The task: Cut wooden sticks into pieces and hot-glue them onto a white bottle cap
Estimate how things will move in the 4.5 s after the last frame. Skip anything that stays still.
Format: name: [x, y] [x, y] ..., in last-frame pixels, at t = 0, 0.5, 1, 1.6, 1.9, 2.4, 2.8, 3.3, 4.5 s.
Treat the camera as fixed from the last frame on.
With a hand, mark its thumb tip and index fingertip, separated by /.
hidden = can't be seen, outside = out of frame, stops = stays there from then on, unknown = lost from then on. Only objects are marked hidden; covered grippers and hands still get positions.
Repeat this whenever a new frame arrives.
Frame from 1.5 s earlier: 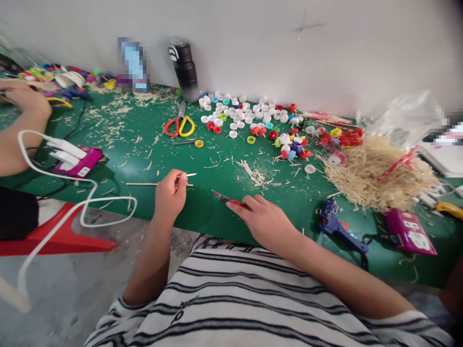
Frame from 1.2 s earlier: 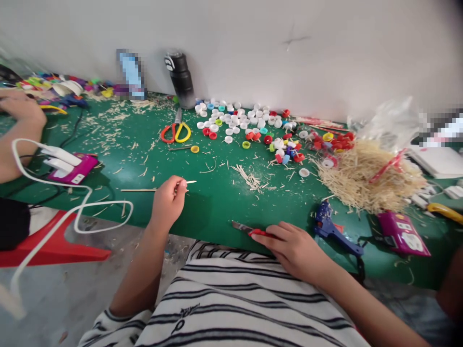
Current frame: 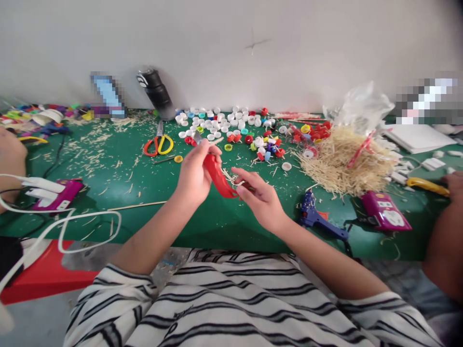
red utility knife: [216, 173] [240, 152] [217, 163] [199, 202] stops
short pointed wooden stick: [217, 142] hidden hidden [220, 188] [220, 199] [220, 204] stops
blue hot glue gun: [313, 213] [313, 213] [313, 213] [313, 213] [313, 213] [313, 213] [310, 210] [318, 166] [289, 172]
left hand: [209, 137]/[217, 153] [231, 101]/[245, 129] [216, 126]/[221, 146] [215, 183]/[215, 193] [218, 196]/[216, 204] [216, 203]/[218, 205] [195, 188]/[203, 196] [199, 163]/[203, 166] [233, 173]/[231, 177]
right hand: [236, 189]/[226, 174] [190, 245]/[177, 232] [241, 208]/[225, 195] [265, 220]/[249, 195] [277, 224]/[259, 206] [325, 225]/[321, 203] [318, 219]/[316, 203] [325, 172]/[321, 170] [291, 177]/[288, 175]

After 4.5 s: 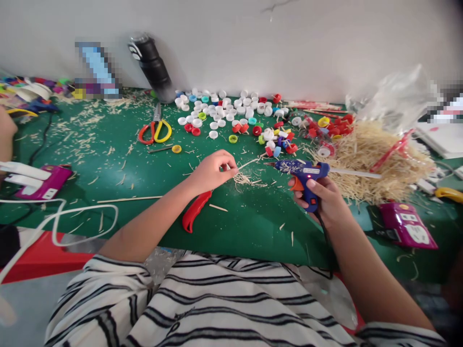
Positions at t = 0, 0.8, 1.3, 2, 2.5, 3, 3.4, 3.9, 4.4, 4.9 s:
blue hot glue gun: [304, 175] [295, 185] [287, 198] [278, 206] [287, 202] [294, 187] [283, 196] [283, 195] [283, 193] [292, 187]
thin wooden sliver: [248, 163] [257, 169] [263, 187] [259, 184] [250, 175] [256, 184] hidden hidden hidden [254, 172]
left hand: [237, 171]/[234, 174] [252, 178]/[258, 169] [261, 191]/[266, 187] [254, 185]/[257, 185] [246, 176]/[248, 176] [254, 186]/[253, 182] [260, 195]/[258, 188] [258, 195]/[260, 194] [258, 191]/[260, 191] [257, 192]/[258, 190]
right hand: [305, 181]/[301, 177] [287, 197]/[302, 182] [275, 209]/[285, 191] [276, 213]/[279, 206] [278, 210]/[292, 199] [284, 194]/[295, 185] [274, 204]/[282, 190] [274, 205]/[281, 189] [274, 203]/[281, 188] [285, 192]/[292, 184]

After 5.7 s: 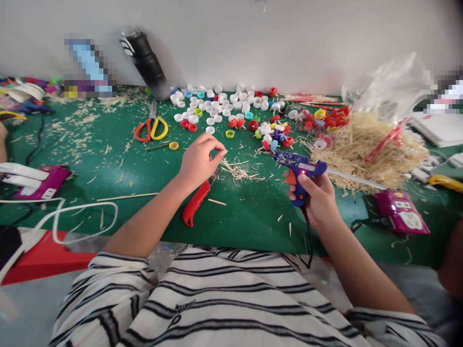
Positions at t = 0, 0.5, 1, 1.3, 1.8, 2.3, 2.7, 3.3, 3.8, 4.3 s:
blue hot glue gun: [302, 170] [299, 168] [301, 168] [305, 167] [321, 166] [314, 164] [312, 165] stops
left hand: [224, 151]/[223, 153] [227, 157]/[224, 165] [225, 206]/[216, 206] [241, 212]/[244, 201] [265, 219]/[276, 192] [238, 178]/[244, 161] [232, 174]/[235, 166] [220, 149]/[223, 143] [206, 133]/[206, 133] [212, 134]/[209, 129]
right hand: [298, 175]/[303, 170] [308, 165]/[293, 172] [296, 176]/[299, 173] [300, 176]/[303, 171] [316, 173]/[320, 171] [308, 174]/[315, 169] stops

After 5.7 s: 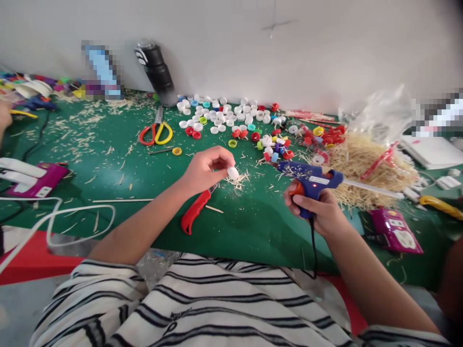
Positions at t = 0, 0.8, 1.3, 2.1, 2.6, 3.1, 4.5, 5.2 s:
blue hot glue gun: [313, 180] [283, 181] [285, 177] [292, 177] [288, 192] [284, 196] [284, 199] [285, 202]
white bottle cap: [233, 173] [252, 194] [253, 192] [252, 190] [245, 178] [244, 183] stops
left hand: [236, 172]/[230, 167] [258, 193]/[253, 189] [253, 197]/[261, 189] [249, 197]/[255, 186] [241, 190]/[243, 173] [242, 195]/[244, 176] [243, 193]/[245, 179] [244, 194]/[246, 180]
right hand: [293, 197]/[291, 191] [254, 195]/[262, 187] [257, 192]/[267, 183] [267, 186]/[272, 183] [271, 203]/[269, 206] [267, 207]/[266, 208] [266, 207]/[268, 213] [265, 210]/[270, 215]

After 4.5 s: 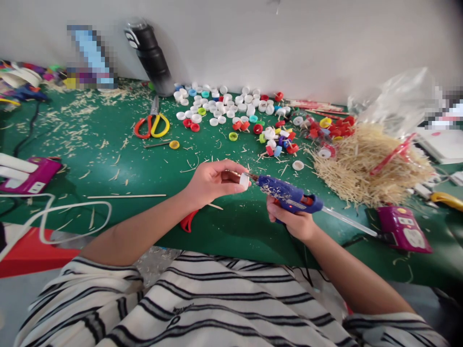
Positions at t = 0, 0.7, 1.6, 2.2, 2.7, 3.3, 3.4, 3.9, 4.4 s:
blue hot glue gun: [288, 196] [289, 200] [293, 206] [292, 208] [290, 208] stops
left hand: [244, 190]/[246, 174] [244, 191]/[247, 176] [237, 194]/[238, 169] [237, 197]/[241, 173] stops

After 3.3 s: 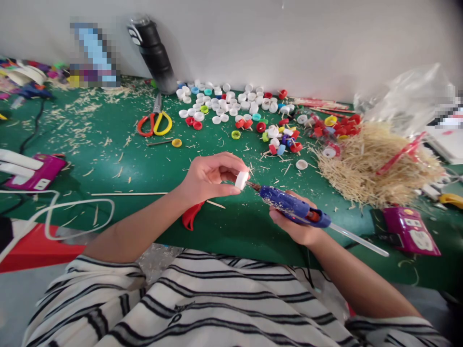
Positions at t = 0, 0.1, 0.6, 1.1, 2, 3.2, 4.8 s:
blue hot glue gun: [293, 206] [293, 206] [292, 206] [292, 205] [291, 206] [294, 208] [314, 194]
white bottle cap: [242, 180] [241, 180] [242, 180] [242, 180] [242, 181] [241, 181] [233, 170]
left hand: [238, 195]/[245, 171] [238, 196]/[245, 172] [238, 196]/[245, 172] [238, 196]/[245, 173] [237, 195]/[245, 173] [236, 196]/[242, 173] [233, 187]/[229, 162]
right hand: [270, 212]/[275, 212] [270, 212]/[274, 212] [269, 213]/[275, 213] [269, 213]/[276, 214] [269, 212]/[276, 213] [272, 215]/[276, 214] [285, 199]/[289, 194]

